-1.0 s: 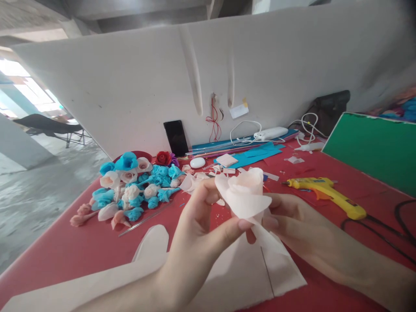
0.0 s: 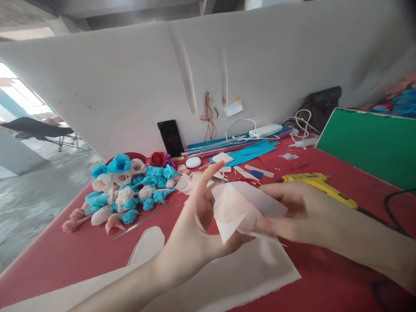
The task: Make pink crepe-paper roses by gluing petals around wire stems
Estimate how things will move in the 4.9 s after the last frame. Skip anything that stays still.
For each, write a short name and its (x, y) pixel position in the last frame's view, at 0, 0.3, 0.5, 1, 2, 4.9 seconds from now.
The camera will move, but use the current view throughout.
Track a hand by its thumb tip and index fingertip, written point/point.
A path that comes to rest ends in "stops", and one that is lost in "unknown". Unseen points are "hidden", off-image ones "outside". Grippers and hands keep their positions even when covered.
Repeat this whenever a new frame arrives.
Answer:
pale pink crepe-paper rose on wire stem: (239, 212) (244, 215) (245, 218) (244, 222) (247, 230) (249, 233)
left hand: (253, 230)/(227, 162) (247, 234)/(225, 160) (231, 228)/(250, 188) (234, 223)/(255, 217) (228, 234)/(260, 233) (238, 223)/(236, 246)
right hand: (248, 228)/(239, 220) (247, 227)/(243, 221) (248, 224)/(250, 227) (249, 229)/(255, 226) (246, 235)/(262, 240) (256, 235)/(263, 252)

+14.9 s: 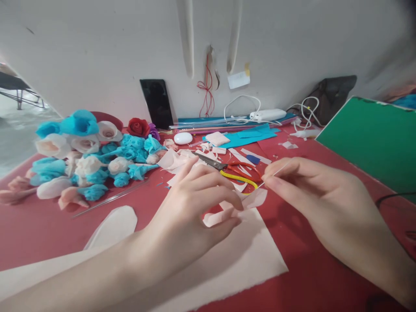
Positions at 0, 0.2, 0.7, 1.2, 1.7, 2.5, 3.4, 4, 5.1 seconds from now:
pale pink crepe-paper rose on wire stem: (224, 211) (224, 213) (222, 214) (229, 213) (231, 219) (229, 217) (230, 216) (237, 210) (225, 175)
left hand: (238, 210)/(241, 214) (242, 214)/(242, 215) (250, 212)/(250, 213) (240, 212)/(259, 224) (233, 222)/(266, 226) (232, 217)/(263, 217) (236, 204)/(253, 202) (246, 205)/(231, 210) (258, 244)/(238, 248)
right hand: (265, 178)/(267, 189) (266, 182)/(268, 193) (265, 185)/(266, 195) (263, 185)/(263, 196) (258, 185)/(255, 192) (254, 187)/(252, 193) (260, 184)/(256, 187) (272, 170)/(268, 181) (314, 152)/(306, 158)

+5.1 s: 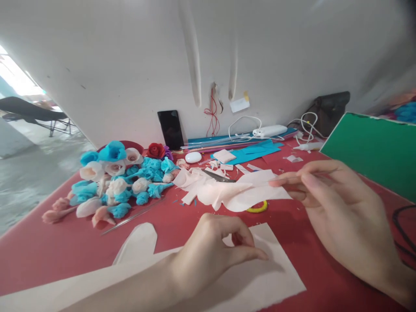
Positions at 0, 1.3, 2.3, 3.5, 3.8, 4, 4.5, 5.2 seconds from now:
pale pink crepe-paper rose on wire stem: (235, 192) (233, 200) (235, 198) (234, 194) (232, 189) (223, 183) (214, 180) (212, 176)
left hand: (270, 256)/(252, 261) (251, 236)/(251, 245) (252, 233)/(248, 242) (243, 212)/(244, 231) (240, 206)/(245, 185) (205, 174)/(237, 177) (225, 186)/(235, 190) (218, 183)/(224, 183)
right hand: (305, 173)/(301, 178) (293, 180)/(293, 182) (292, 179)/(292, 180) (285, 175)/(285, 178) (289, 176)/(290, 182) (287, 175)/(288, 181) (278, 182)/(275, 191) (269, 186)/(272, 194)

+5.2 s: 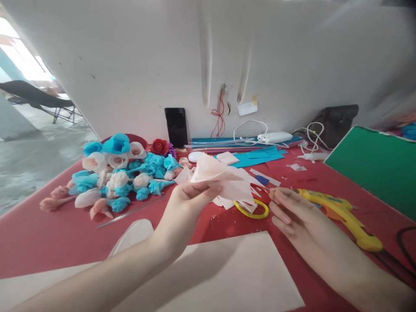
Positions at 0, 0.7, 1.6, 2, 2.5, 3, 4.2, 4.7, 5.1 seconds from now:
pale pink crepe-paper rose on wire stem: (218, 178) (215, 173) (240, 202) (250, 195) (265, 195) (265, 201) (243, 197) (252, 204) (259, 207)
left hand: (224, 185)/(231, 185) (217, 172)/(221, 191) (253, 217)/(260, 197) (241, 209)/(254, 188) (253, 232)/(259, 181) (250, 226)/(263, 192) (252, 215)/(255, 214) (256, 226)/(258, 224) (261, 230)/(266, 224)
right hand: (277, 193)/(279, 201) (265, 196)/(263, 188) (260, 214)/(258, 226) (259, 211)/(248, 207) (259, 209)/(253, 212) (257, 215)/(246, 214) (252, 225)/(252, 237) (249, 228)/(251, 239) (250, 237)/(246, 239)

